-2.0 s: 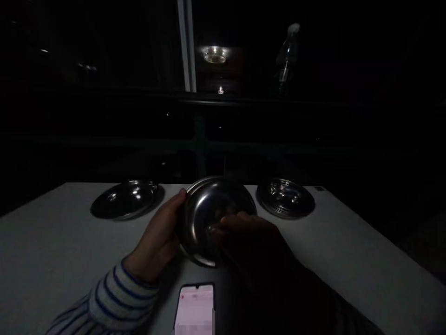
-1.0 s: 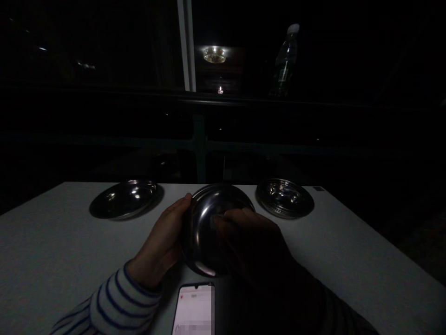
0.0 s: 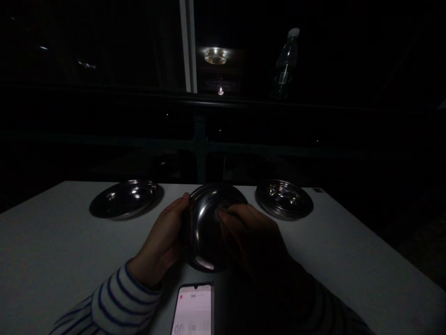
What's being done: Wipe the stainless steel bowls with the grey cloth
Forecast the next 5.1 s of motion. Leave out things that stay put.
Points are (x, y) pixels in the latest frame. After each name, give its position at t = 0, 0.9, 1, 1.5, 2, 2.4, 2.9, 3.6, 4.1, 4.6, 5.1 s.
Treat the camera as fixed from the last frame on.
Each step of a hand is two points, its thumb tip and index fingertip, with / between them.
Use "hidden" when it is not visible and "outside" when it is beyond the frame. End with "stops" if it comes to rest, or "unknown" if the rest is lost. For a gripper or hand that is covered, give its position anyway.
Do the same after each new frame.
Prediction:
stainless steel bowl: (217, 226) (213, 204) (212, 203) (214, 205) (216, 212) (216, 217) (215, 220) (213, 222) (209, 212) (214, 216) (217, 222)
grey cloth: (220, 214) (222, 223) (230, 218) (227, 224) (211, 234) (231, 205) (232, 208) (230, 211) (229, 217) (216, 223) (212, 223)
left hand: (195, 199)/(199, 204) (175, 186)/(188, 188) (175, 185)/(187, 186) (177, 188)/(190, 191) (182, 190)/(192, 194) (188, 194)/(195, 198) (189, 195)/(194, 200) (189, 194)/(192, 200) (178, 190)/(184, 194) (184, 190)/(190, 199) (190, 195)/(195, 202)
right hand: (227, 223)/(222, 214) (233, 230)/(227, 227) (240, 226)/(231, 219) (232, 234)/(227, 233) (225, 241)/(218, 235) (237, 216)/(231, 206) (236, 215)/(232, 209) (236, 216)/(232, 213) (234, 225)/(230, 222) (226, 230)/(221, 223) (219, 235)/(212, 220)

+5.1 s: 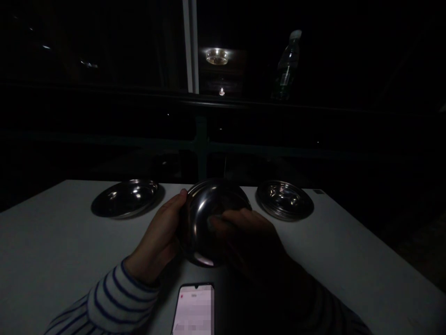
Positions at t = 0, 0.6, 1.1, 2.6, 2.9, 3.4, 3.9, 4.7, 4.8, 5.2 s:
stainless steel bowl: (217, 222) (219, 225) (218, 223) (218, 227) (218, 226) (213, 218) (213, 219) (210, 216) (211, 216) (214, 222)
grey cloth: (213, 223) (244, 209) (220, 210) (227, 207) (204, 214) (218, 208) (219, 209) (205, 221) (204, 221) (211, 214)
left hand: (191, 195)/(196, 202) (195, 196)/(201, 203) (188, 198)/(196, 201) (197, 200)/(203, 205) (193, 198)/(201, 204) (184, 193)/(195, 194) (185, 194)/(195, 199) (180, 192)/(190, 195) (181, 192)/(191, 196) (186, 196)/(195, 200)
right hand: (219, 235)/(213, 220) (254, 203)/(245, 195) (218, 227)/(212, 209) (222, 221)/(223, 193) (206, 244)/(200, 217) (214, 234)/(210, 207) (216, 233)/(211, 207) (211, 243)/(200, 224) (211, 242)/(200, 222) (209, 244)/(204, 212)

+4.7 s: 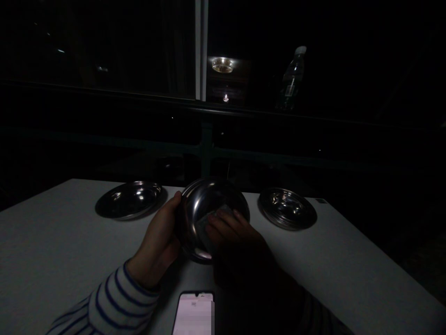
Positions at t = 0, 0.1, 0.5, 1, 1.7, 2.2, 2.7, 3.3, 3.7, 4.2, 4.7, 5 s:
stainless steel bowl: (213, 221) (214, 221) (217, 227) (211, 219) (213, 210) (221, 220) (212, 215) (221, 231) (222, 227) (216, 223) (216, 222) (217, 228)
grey cloth: (208, 226) (207, 226) (215, 220) (225, 215) (211, 224) (220, 216) (202, 228) (242, 208) (199, 232) (207, 226) (208, 226) (222, 219)
left hand: (185, 196)/(195, 200) (185, 197)/(195, 201) (190, 200)/(199, 205) (182, 195)/(192, 197) (179, 194)/(188, 194) (190, 198)/(200, 203) (180, 197)/(192, 198) (201, 206)/(207, 211) (195, 203)/(206, 209) (187, 200)/(197, 202) (188, 199)/(197, 203) (192, 201)/(202, 206)
right hand: (213, 249)/(203, 229) (213, 249)/(203, 227) (211, 250)/(208, 217) (226, 237)/(221, 210) (217, 247)/(204, 228) (216, 246)/(212, 215) (203, 261)/(197, 229) (240, 218)/(242, 191) (204, 255)/(198, 228) (207, 252)/(202, 222) (208, 256)/(202, 226) (217, 240)/(218, 210)

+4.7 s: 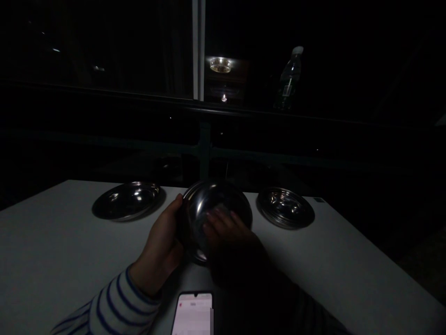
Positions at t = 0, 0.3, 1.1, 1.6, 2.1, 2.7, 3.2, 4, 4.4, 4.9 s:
stainless steel bowl: (215, 222) (215, 228) (218, 235) (217, 229) (218, 231) (219, 235) (219, 231) (215, 217) (214, 207) (215, 202)
grey cloth: (206, 226) (220, 219) (206, 225) (199, 234) (200, 232) (210, 221) (202, 228) (192, 235) (193, 234) (201, 229)
left hand: (186, 199)/(195, 203) (190, 201)/(201, 207) (196, 208)/(205, 214) (195, 207)/(204, 214) (197, 206)/(207, 213) (196, 207)/(207, 212) (193, 204)/(205, 208) (185, 201)/(200, 200) (179, 197)/(194, 194) (175, 193)/(186, 188)
right hand: (206, 256)/(200, 226) (215, 241)/(217, 210) (204, 252)/(203, 223) (198, 268)/(192, 236) (203, 258)/(197, 229) (207, 249)/(206, 220) (203, 258)/(198, 228) (205, 265)/(191, 238) (203, 264)/(186, 246) (214, 249)/(200, 234)

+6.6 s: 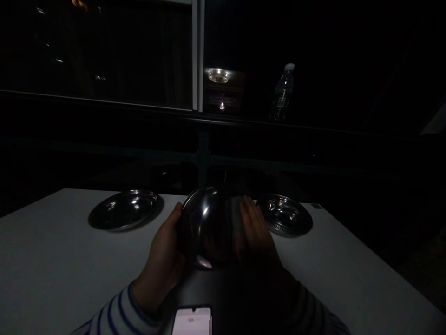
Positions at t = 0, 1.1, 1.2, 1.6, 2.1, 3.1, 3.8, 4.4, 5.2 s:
stainless steel bowl: hidden (219, 245) (218, 244) (219, 246) (221, 249) (209, 225) (223, 242) (224, 244) (222, 239)
grey cloth: (238, 217) (233, 220) (218, 226) (217, 229) (211, 233) (205, 246) (218, 230) (214, 234) (252, 210)
right hand: (235, 234)/(236, 205) (228, 240)/(225, 213) (220, 248)/(218, 219) (217, 250)/(215, 221) (212, 249)/(209, 225) (210, 274)/(195, 258) (220, 252)/(216, 226) (223, 248)/(217, 223) (258, 222)/(247, 197)

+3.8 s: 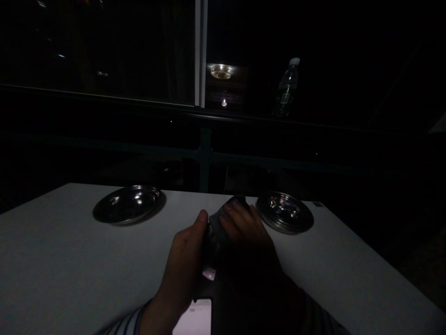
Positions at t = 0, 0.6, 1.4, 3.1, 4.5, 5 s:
stainless steel bowl: (224, 236) (225, 238) (223, 234) hidden hidden (216, 225)
grey cloth: (220, 225) (215, 229) (253, 205) (249, 217) (218, 229) (241, 208)
left hand: (213, 210)/(210, 244) (211, 212)/(211, 239) (207, 206)/(212, 228) unknown
right hand: (221, 246)/(218, 221) (224, 242)/(219, 218) (259, 217)/(248, 193) (240, 234)/(252, 214) (219, 255)/(210, 236) (234, 229)/(231, 201)

